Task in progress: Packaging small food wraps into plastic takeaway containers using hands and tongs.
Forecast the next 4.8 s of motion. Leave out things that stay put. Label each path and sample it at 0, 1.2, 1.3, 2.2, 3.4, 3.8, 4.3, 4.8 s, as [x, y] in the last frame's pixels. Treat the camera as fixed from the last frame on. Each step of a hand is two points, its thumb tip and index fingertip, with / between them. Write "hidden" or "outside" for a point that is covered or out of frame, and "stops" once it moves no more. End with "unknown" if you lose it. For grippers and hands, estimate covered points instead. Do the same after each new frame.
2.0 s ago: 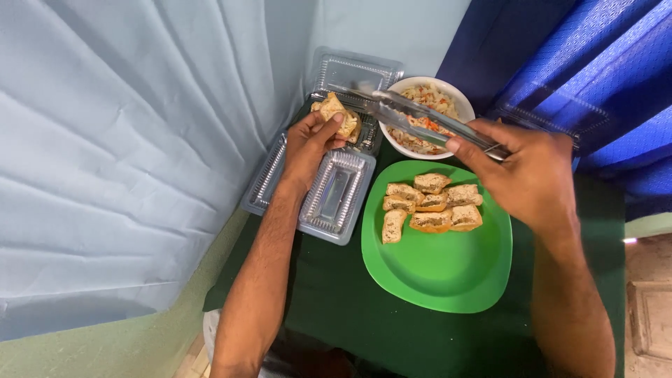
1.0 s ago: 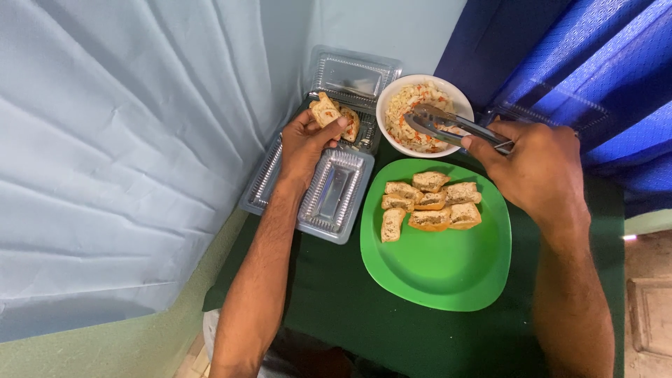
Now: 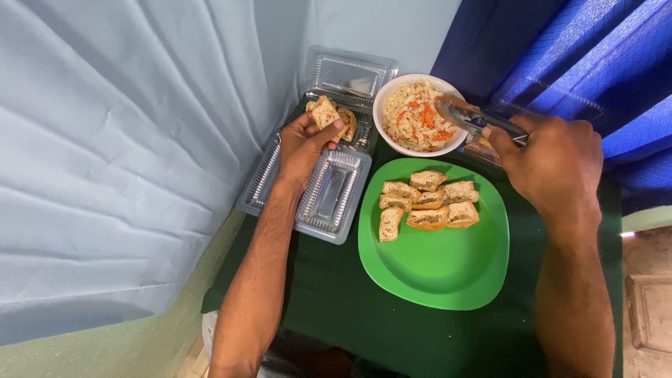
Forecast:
metal tongs: [481, 121] [421, 137] [417, 141] [426, 129] [417, 135] [420, 132] [421, 132] [440, 121]
fried tofu pocket: [327, 117] [344, 121] [344, 122] [348, 121] [341, 123] stops
left hand: [343, 124]/[336, 115] [335, 113]/[347, 117] [335, 113]/[348, 118] [341, 114]/[349, 123] [344, 129]/[345, 126] [342, 125]/[346, 130] [353, 126]/[350, 127] [342, 115]/[346, 123]
right hand: [489, 132]/[508, 129] [442, 153]/[452, 132] [435, 154]/[449, 137] [444, 142]/[457, 127] [434, 153]/[448, 134] [438, 148]/[449, 133] [439, 148]/[450, 132] [450, 131]/[471, 152]

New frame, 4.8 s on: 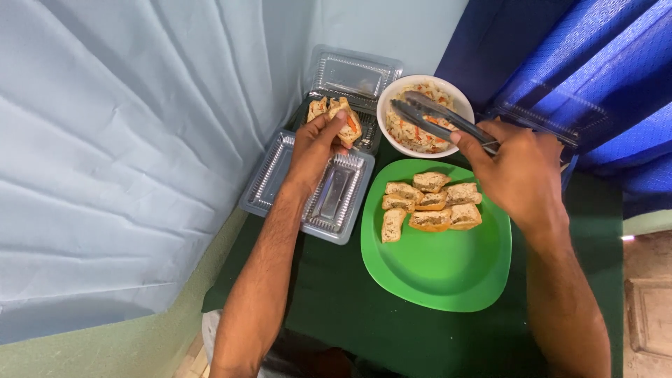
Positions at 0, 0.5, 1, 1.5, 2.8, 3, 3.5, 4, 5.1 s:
metal tongs: [445, 123] [472, 114] [461, 126] [448, 125] [458, 121] [453, 116] [453, 124] [465, 119] [444, 122]
fried tofu pocket: [345, 121] [338, 122] [335, 117] stops
left hand: [346, 115]/[350, 124] [337, 112]/[344, 122] [331, 107]/[336, 118] stops
right hand: [455, 132]/[476, 154] [476, 129]/[505, 131] [464, 144]/[483, 140] [460, 140]/[473, 138] [457, 141]/[475, 128] [459, 136]/[479, 125] [448, 141]/[467, 126] [467, 136]/[489, 135] [450, 134]/[462, 126]

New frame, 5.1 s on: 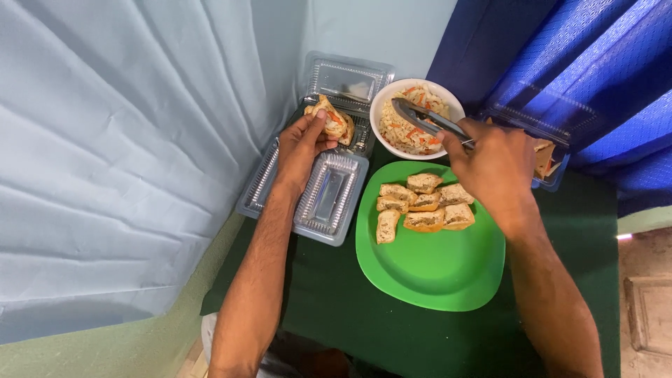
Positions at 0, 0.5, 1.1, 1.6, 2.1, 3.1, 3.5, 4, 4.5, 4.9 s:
metal tongs: [436, 124] [393, 138] [430, 113] [446, 123] [439, 135] [406, 135] [396, 141] [441, 116] [460, 139] [453, 121]
right hand: [442, 135]/[454, 128] [419, 148]/[420, 144] [450, 125]/[456, 121] [457, 131]/[468, 131] [445, 145]/[454, 131] [423, 144]/[426, 140] [415, 151]/[418, 146] [458, 127]/[467, 136] [468, 147]/[480, 143] [462, 131]/[477, 138]

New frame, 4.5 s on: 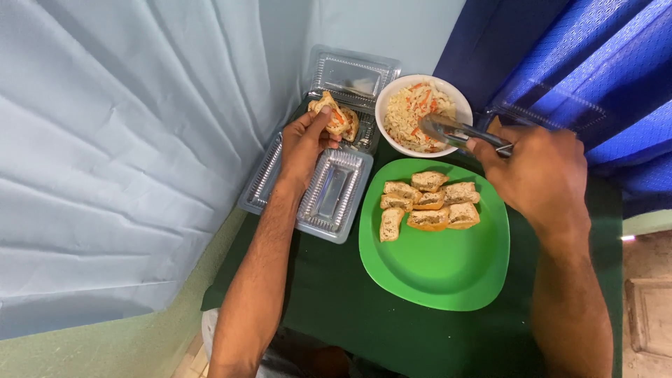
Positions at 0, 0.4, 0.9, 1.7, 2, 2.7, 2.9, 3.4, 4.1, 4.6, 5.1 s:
metal tongs: [466, 136] [460, 118] [428, 122] [405, 141] [403, 143] [441, 114] [453, 112] [443, 122] [436, 116] [400, 132] [425, 114]
fried tofu pocket: [332, 114] [334, 114] [340, 116] [344, 121] stops
left hand: [330, 109]/[335, 118] [330, 108]/[335, 119] [325, 104]/[344, 116] [332, 107]/[346, 127] [338, 111]/[347, 123] [334, 114]/[341, 124] [335, 114]/[340, 126] [327, 107]/[339, 119] [329, 107]/[339, 121] [331, 105]/[345, 126] [333, 108]/[345, 122]
right hand: [475, 145]/[487, 141] [469, 129]/[484, 136] [446, 134]/[461, 121] [428, 145]/[432, 143] [429, 146]/[433, 143] [465, 124]/[471, 119] [472, 122]/[486, 119] [443, 135]/[464, 122] [462, 127]/[461, 129] [424, 141]/[428, 142] [447, 128]/[453, 120]

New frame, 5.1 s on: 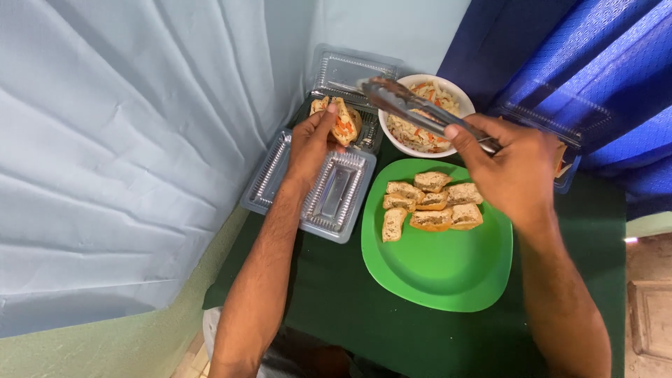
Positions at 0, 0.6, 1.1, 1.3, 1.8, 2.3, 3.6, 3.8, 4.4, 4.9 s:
metal tongs: [428, 114] [456, 114] [449, 115] [446, 111] [404, 139] [405, 133] [454, 123] [449, 124] [442, 120] [403, 138]
right hand: [451, 129]/[456, 120] [462, 128]/[479, 125] [449, 127]/[467, 117] [458, 124]/[466, 128] [427, 147]/[428, 148] [432, 142]/[435, 141] [459, 136]/[477, 135] [451, 138]/[468, 131] [455, 130]/[460, 131] [432, 141]/[434, 138]

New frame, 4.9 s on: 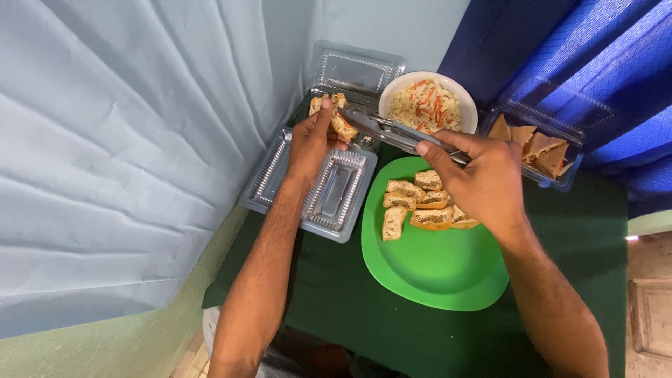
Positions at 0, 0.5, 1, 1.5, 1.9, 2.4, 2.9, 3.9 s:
metal tongs: [403, 135] [410, 124] [415, 123] [421, 119] [428, 117] [441, 108] [448, 117] [448, 115]
left hand: [329, 100]/[344, 123] [332, 102]/[347, 124] [344, 111]/[343, 121] [345, 111]/[343, 118] [335, 102]/[341, 119] [336, 108]/[340, 115] [331, 101]/[337, 117] [333, 104]/[344, 118]
right hand: [433, 139]/[435, 136] [438, 132]/[443, 127] [442, 130]/[447, 126] [447, 126]/[455, 122] [452, 123]/[457, 123] [456, 121]/[466, 119] [451, 129]/[469, 126] [464, 123]/[468, 128]

